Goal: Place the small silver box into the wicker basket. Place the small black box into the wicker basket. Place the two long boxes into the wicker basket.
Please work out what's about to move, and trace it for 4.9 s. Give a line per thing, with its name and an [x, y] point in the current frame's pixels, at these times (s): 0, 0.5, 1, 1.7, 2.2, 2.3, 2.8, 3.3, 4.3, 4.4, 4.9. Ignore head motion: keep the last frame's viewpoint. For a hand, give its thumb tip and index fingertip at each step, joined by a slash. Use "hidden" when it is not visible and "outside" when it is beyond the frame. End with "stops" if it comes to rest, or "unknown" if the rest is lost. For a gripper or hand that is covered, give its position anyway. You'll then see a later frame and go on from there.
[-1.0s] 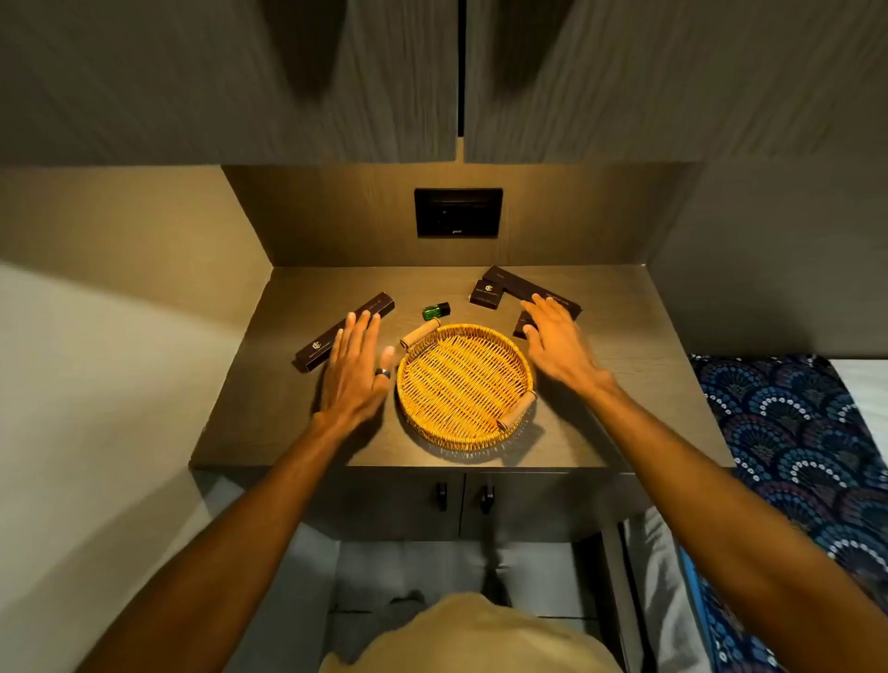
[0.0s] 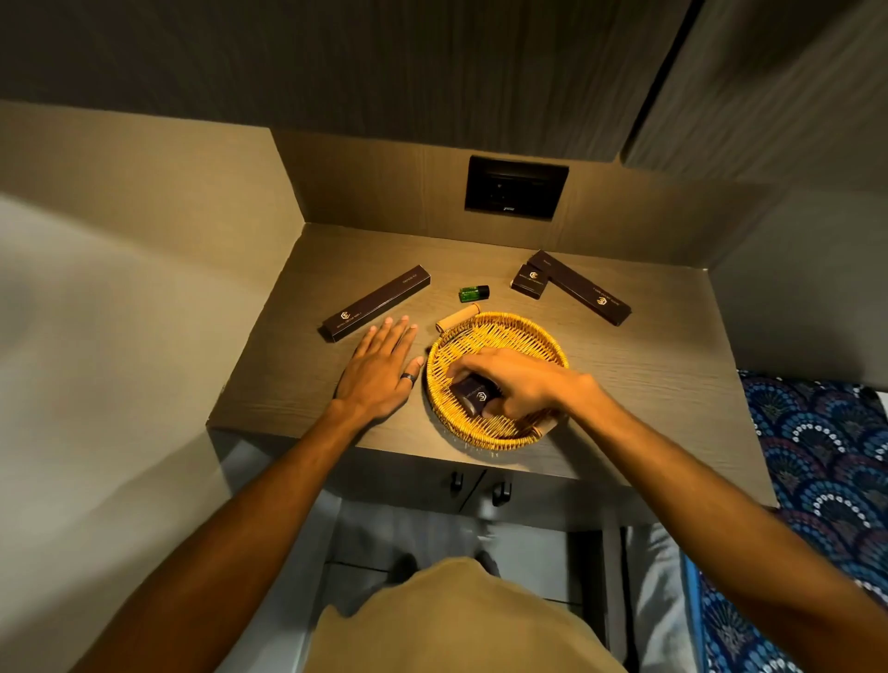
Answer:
small glossy dark box: [529, 282] [529, 282] [527, 280] [504, 373] stops
long brown box: [579, 287] [579, 287] [579, 287] [579, 287] [579, 287] [579, 287] [589, 256] [544, 388] stops
long brown box: [375, 304] [375, 304] [375, 304] [375, 304] [375, 304] [375, 304] [375, 304] [375, 304] [375, 304] [370, 305] [469, 272]
right hand: [489, 413]/[454, 372] [504, 329]/[494, 297] [531, 298]/[529, 258] [523, 387]/[487, 361] [536, 347]/[507, 312] [569, 312]/[558, 272] [619, 292]/[614, 263] [588, 361]/[549, 337] [423, 291]/[407, 260] [417, 294]/[402, 269] [533, 272]/[515, 244]

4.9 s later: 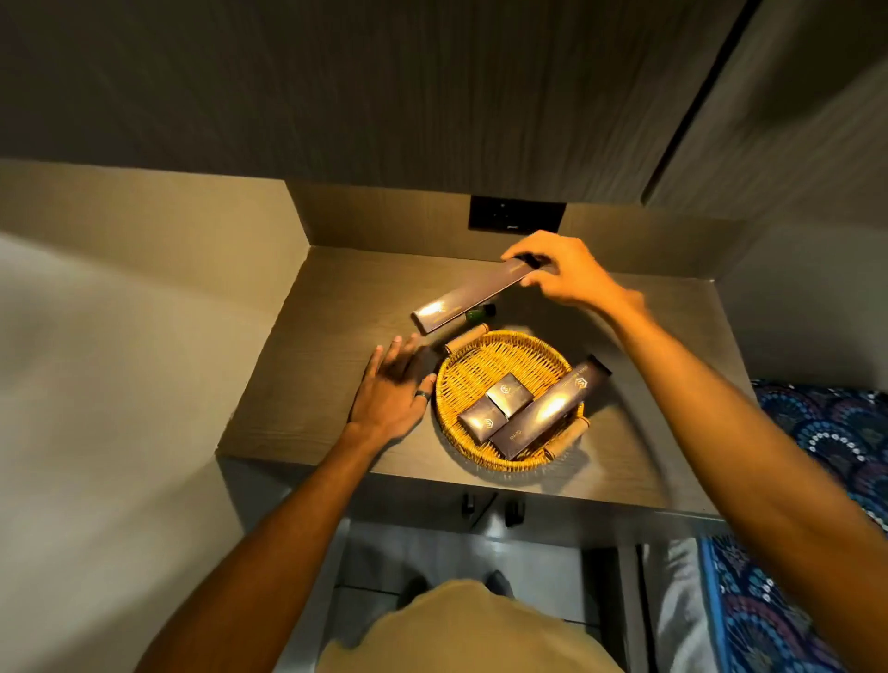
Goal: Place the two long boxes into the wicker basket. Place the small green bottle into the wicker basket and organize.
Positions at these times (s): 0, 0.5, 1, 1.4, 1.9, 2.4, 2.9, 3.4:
long brown box: [475, 293] [508, 357] [496, 360] stops
small green bottle: [480, 312] [480, 312] [480, 312] [470, 301] [543, 313] [530, 360] [536, 365] [536, 365]
left hand: [428, 380]/[424, 341] [429, 374]/[423, 340] [429, 373]/[423, 338] [429, 372]/[423, 338] [429, 373]/[423, 339] [429, 375]/[423, 340] [448, 338]/[447, 308] [459, 374]/[461, 323]
right hand: [539, 290]/[520, 263] [556, 338]/[534, 317] [528, 319]/[514, 282] [481, 315]/[471, 304] [538, 328]/[532, 313] [546, 381]/[529, 363] [542, 409]/[566, 370] [573, 413]/[588, 370]

